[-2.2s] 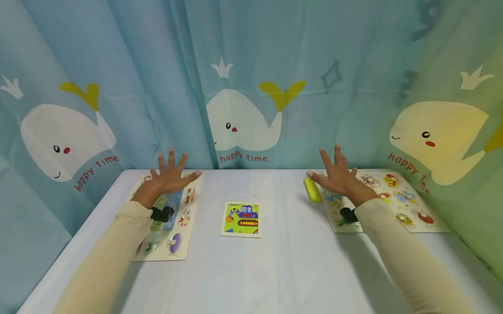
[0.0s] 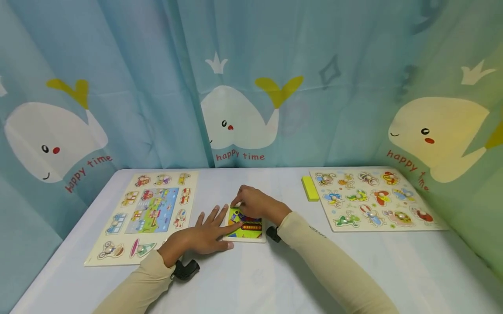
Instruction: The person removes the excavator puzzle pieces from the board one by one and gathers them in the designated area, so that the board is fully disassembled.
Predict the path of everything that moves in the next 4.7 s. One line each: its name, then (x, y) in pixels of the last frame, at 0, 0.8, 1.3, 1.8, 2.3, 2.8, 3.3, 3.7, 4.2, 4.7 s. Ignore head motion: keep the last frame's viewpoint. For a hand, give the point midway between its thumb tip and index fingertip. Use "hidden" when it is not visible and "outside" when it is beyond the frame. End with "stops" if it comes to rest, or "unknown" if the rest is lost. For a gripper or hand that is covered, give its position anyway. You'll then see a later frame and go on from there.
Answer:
green puzzle piece with excavator arm: (237, 214) (237, 214) (237, 214) (235, 213) (235, 212) (254, 202) (268, 206) (271, 207) (272, 209) hidden
right hand: (245, 208) (246, 211) (243, 209) (245, 207) (243, 207) (264, 196) (277, 200) (280, 202) (279, 203) (265, 202)

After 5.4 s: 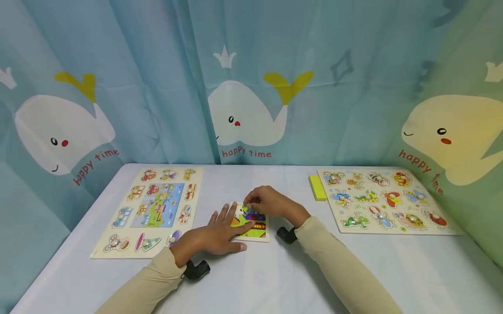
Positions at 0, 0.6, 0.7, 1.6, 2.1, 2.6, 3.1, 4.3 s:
green puzzle piece with purple cab front: (249, 211) (247, 212) (247, 212) (250, 207) (264, 205) (283, 203) (291, 206) (292, 208)
right hand: (257, 206) (254, 209) (254, 210) (259, 203) (275, 202) (292, 200) (299, 203) (300, 205)

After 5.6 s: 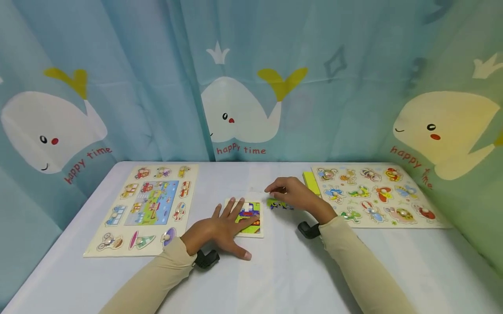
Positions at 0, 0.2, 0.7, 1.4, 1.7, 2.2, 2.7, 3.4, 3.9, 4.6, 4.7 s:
green corner puzzle piece with cab rear: (256, 207) (256, 207) (256, 207) (255, 208) (255, 208) (254, 207) (254, 208) (252, 207) (253, 207) (262, 201) (266, 201)
right hand: (279, 194) (270, 196) (262, 206) (264, 206) (261, 207) (260, 207) (259, 208) (261, 202) (260, 205) (272, 198) (275, 197)

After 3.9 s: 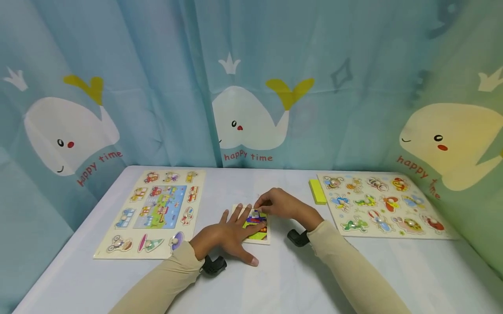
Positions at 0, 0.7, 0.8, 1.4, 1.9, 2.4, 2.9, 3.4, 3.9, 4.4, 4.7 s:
green corner puzzle piece with cab rear: (260, 213) (269, 207) (273, 207) (293, 206) (307, 210) (309, 211) stops
right hand: (267, 210) (279, 204) (282, 203) (304, 203) (317, 207) (319, 210) (318, 208) (306, 204) (290, 205) (276, 209) (264, 207)

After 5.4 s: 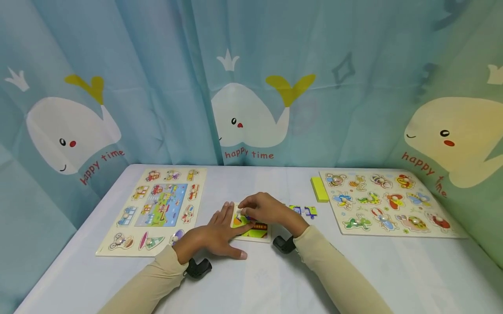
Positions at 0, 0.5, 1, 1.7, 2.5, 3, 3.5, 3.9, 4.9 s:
green puzzle piece with orange bucket: (240, 221) (240, 219) (240, 220) (254, 211) (280, 222) stops
right hand: (250, 211) (249, 211) (246, 215) (263, 204) (289, 217) (289, 218) (290, 215) (287, 211) (265, 209)

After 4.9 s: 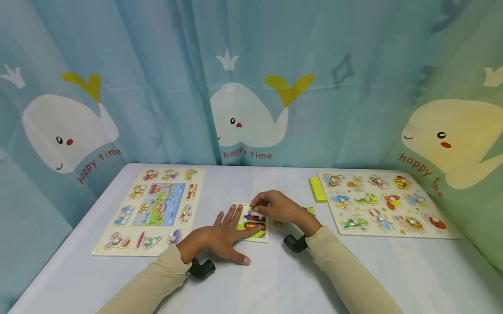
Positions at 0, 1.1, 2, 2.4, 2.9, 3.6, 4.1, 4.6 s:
purple and red puzzle piece: (250, 218) (248, 214) (264, 214) (279, 216) (291, 221) (295, 222) stops
right hand: (263, 209) (256, 212) (272, 206) (289, 209) (301, 215) (304, 211) (292, 208) (287, 207)

